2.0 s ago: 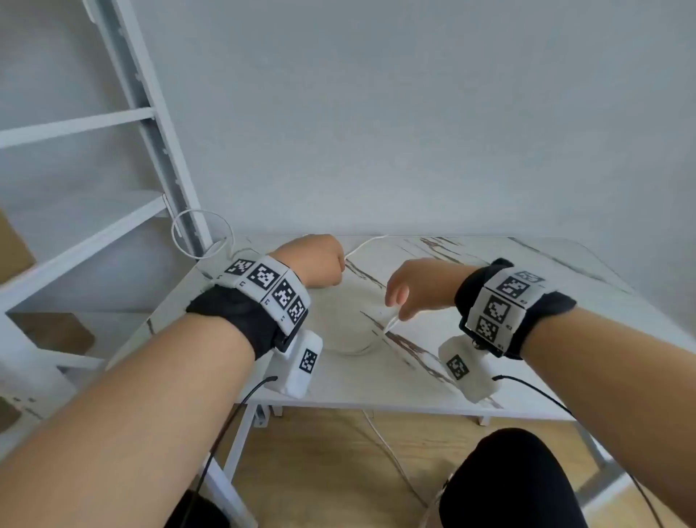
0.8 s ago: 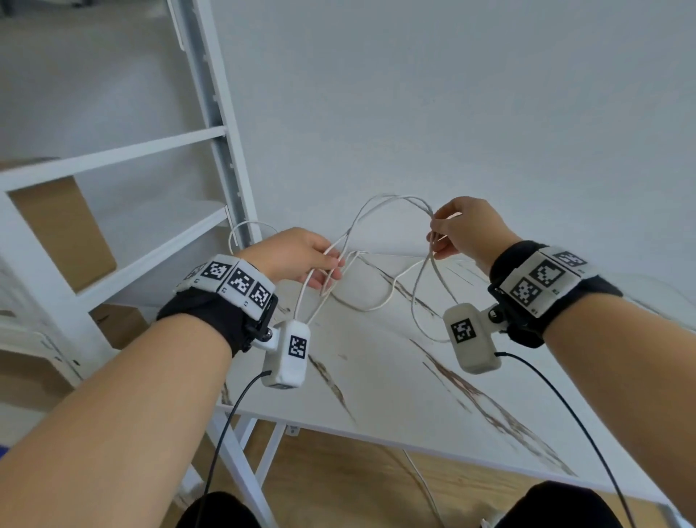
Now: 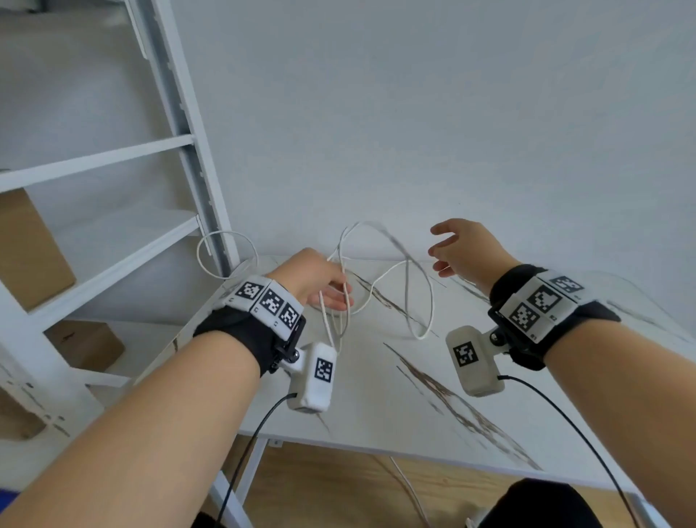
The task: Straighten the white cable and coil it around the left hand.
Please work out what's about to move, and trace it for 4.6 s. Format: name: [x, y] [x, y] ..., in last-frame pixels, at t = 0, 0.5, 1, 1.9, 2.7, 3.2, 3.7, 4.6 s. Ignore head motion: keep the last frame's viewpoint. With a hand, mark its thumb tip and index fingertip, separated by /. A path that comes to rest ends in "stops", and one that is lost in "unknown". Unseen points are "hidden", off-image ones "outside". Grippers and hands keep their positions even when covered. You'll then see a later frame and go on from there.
white cable: [375, 281] [366, 283] [333, 297] [330, 258] [355, 235] [367, 229] [376, 219] [374, 220]
left hand: [343, 281]/[343, 281] [324, 308]/[314, 318] [290, 313]/[286, 324] [305, 218]/[309, 220] [261, 195]/[270, 218] [340, 263]/[295, 259] [366, 214]/[369, 219] [350, 208]/[348, 228]
right hand: [443, 250]/[432, 234] [434, 269]/[422, 260] [348, 319]/[359, 325] [345, 223]/[341, 225] [398, 255]/[388, 269] [414, 221]/[405, 226] [382, 228]/[389, 231] [407, 241]/[394, 254]

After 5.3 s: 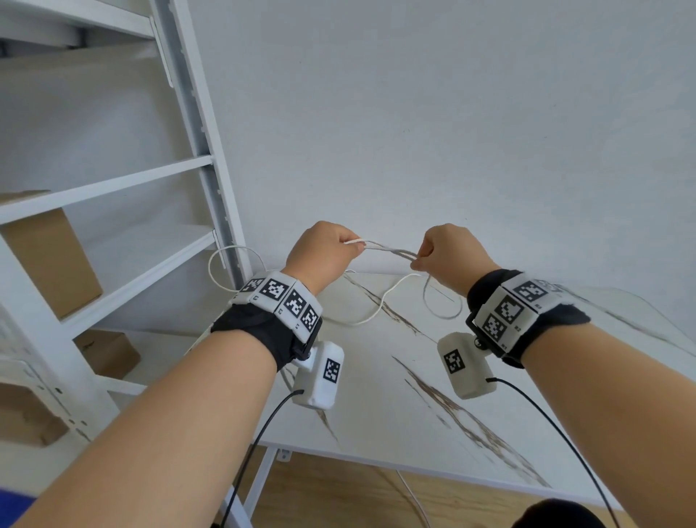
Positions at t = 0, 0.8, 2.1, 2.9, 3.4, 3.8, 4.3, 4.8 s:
white cable: [386, 248] [375, 265] [371, 278] [377, 195] [346, 276] [330, 296] [330, 294] [331, 289]
left hand: [362, 242]/[365, 250] [280, 241]/[289, 244] [363, 230]/[366, 233] [273, 209]/[273, 206] [293, 259]/[288, 257] [265, 256]/[263, 256] [258, 257]/[259, 256] [284, 266]/[281, 268]
right hand: [416, 261]/[425, 264] [481, 248]/[471, 263] [449, 197]/[431, 187] [496, 188]/[506, 207] [401, 301]/[396, 300] [396, 336]/[396, 343] [422, 340]/[420, 339] [393, 328]/[402, 327]

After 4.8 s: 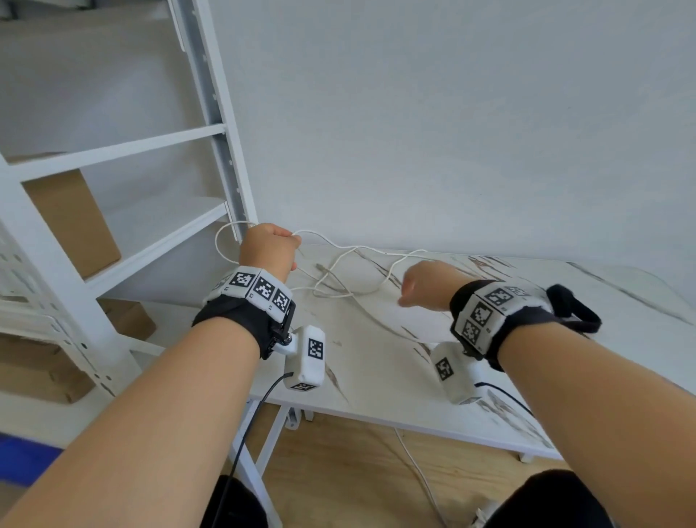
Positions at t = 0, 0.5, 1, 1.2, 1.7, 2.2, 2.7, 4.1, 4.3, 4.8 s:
white cable: [343, 259] [351, 276] [393, 243] [407, 221] [443, 174] [421, 178] [397, 192] [430, 213] [425, 209] [409, 179]
left hand: [297, 236]/[293, 237] [318, 264]/[318, 262] [380, 245]/[376, 229] [397, 241]/[406, 250] [426, 202]/[436, 200] [400, 190]/[412, 187] [357, 197]/[362, 188] [411, 222]/[432, 232] [417, 208]/[436, 221] [392, 179]/[410, 171]
right hand: [403, 299]/[413, 299] [400, 283]/[394, 294] [436, 197]/[436, 210] [452, 177]/[448, 195] [475, 201]/[463, 190] [447, 208]/[440, 197] [435, 215]/[437, 221] [462, 194]/[464, 189] [462, 193]/[464, 195] [476, 212]/[469, 200]

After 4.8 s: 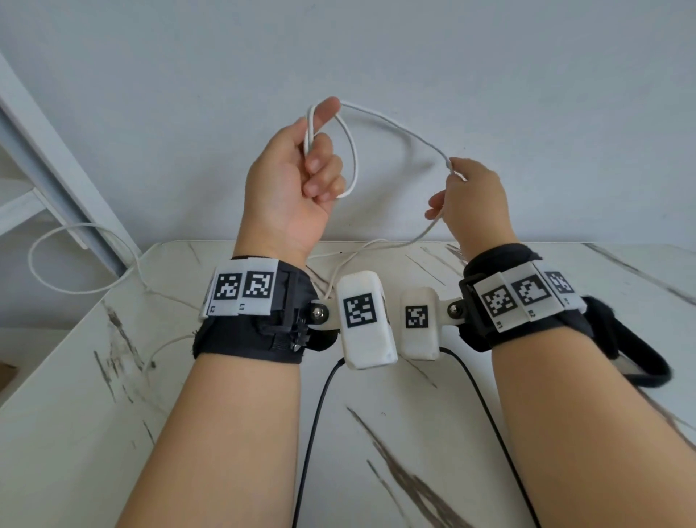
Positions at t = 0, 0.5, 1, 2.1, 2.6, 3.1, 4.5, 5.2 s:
white cable: [346, 128] [321, 165] [297, 126] [378, 160] [329, 166] [352, 148] [293, 156] [316, 146]
left hand: [312, 131]/[344, 113] [304, 132]/[321, 120] [310, 149]/[318, 117] [367, 168]/[393, 184] [302, 151]/[329, 156] [322, 124]/[353, 121] [286, 123]/[295, 103] [324, 160]/[331, 127]
right hand: [459, 179]/[446, 157] [393, 197]/[391, 204] [380, 229]/[355, 225] [429, 150]/[427, 129] [427, 189]/[424, 192] [396, 193]/[390, 196] [376, 217]/[372, 219] [375, 210]/[358, 189]

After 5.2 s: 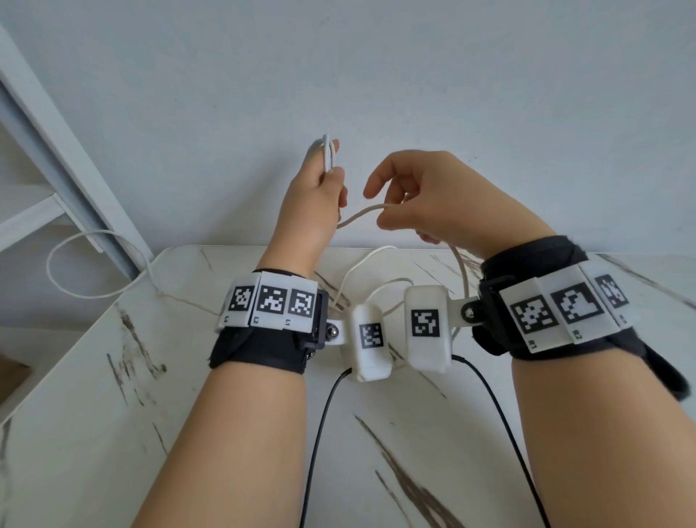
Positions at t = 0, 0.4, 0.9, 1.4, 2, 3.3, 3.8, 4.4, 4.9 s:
white cable: [328, 156] [362, 194] [364, 178] [389, 185] [327, 147] [345, 176] [388, 195] [330, 171] [337, 145]
left hand: [335, 169]/[343, 137] [355, 205]/[375, 194] [353, 193]/[376, 188] [362, 170]/[399, 166] [286, 142]/[299, 114] [350, 177]/[358, 166] [386, 184]/[397, 215] [277, 165]/[304, 180] [322, 153]/[343, 175]
right hand: [386, 219]/[369, 198] [427, 167]/[426, 145] [411, 201]/[408, 171] [393, 217]/[386, 206] [428, 194]/[417, 210] [395, 210]/[379, 176] [403, 176]/[415, 171] [399, 189]/[403, 201] [415, 233]/[420, 242]

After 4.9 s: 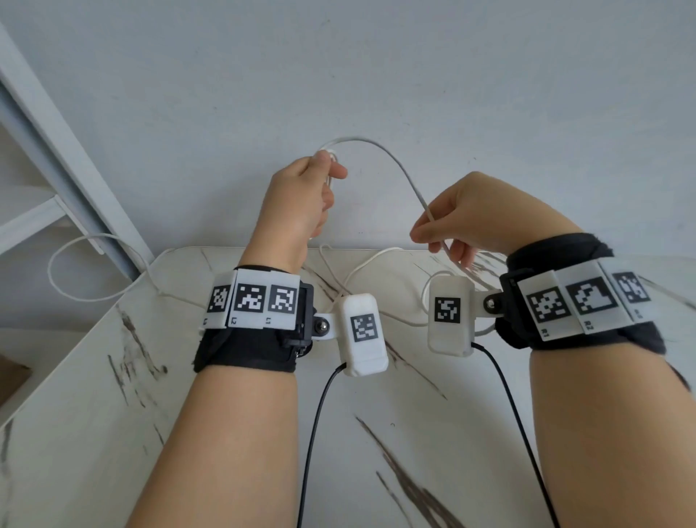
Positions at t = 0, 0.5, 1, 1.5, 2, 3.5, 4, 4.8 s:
white cable: [337, 147] [356, 167] [360, 190] [323, 177] [261, 175] [364, 203] [389, 215] [305, 192]
left hand: [323, 155]/[343, 176] [345, 168]/[364, 191] [343, 157]/[371, 181] [321, 148]/[339, 135] [253, 163]/[241, 143] [309, 219]/[320, 202] [389, 198]/[402, 233] [270, 161]/[288, 178]
right hand: [416, 234]/[420, 243] [439, 221]/[448, 237] [442, 182]/[432, 171] [388, 218]/[370, 206] [378, 261]/[378, 256] [396, 149]/[406, 164] [436, 138]/[454, 170] [420, 201]/[426, 214]

